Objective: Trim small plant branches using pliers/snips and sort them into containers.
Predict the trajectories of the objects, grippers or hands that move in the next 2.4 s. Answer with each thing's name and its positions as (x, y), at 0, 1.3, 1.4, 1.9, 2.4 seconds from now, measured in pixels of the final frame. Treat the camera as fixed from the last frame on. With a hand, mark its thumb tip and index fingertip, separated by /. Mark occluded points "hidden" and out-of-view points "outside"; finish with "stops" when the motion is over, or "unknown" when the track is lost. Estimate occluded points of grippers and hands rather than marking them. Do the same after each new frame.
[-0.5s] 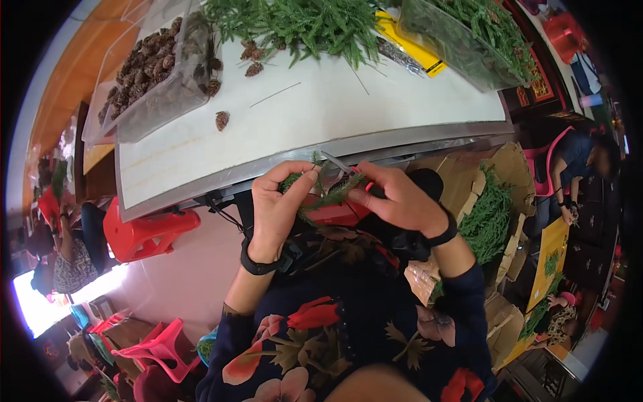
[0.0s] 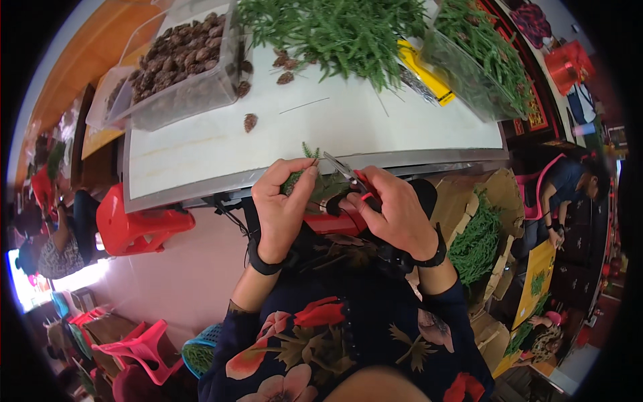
green artificial fern sprig: (315, 181) (279, 184) (281, 184) (286, 187) (298, 199)
red-handled snips: (354, 179) (309, 178) (308, 178) (314, 179) (326, 182)
left hand: (309, 172)/(310, 162) (268, 175)/(263, 167) (270, 176)/(266, 169) (271, 177)/(271, 171) (281, 182)/(288, 176)
right hand: (355, 199)/(361, 179) (312, 195)/(312, 175) (311, 196)/(310, 177) (318, 196)/(315, 178) (329, 198)/(324, 179)

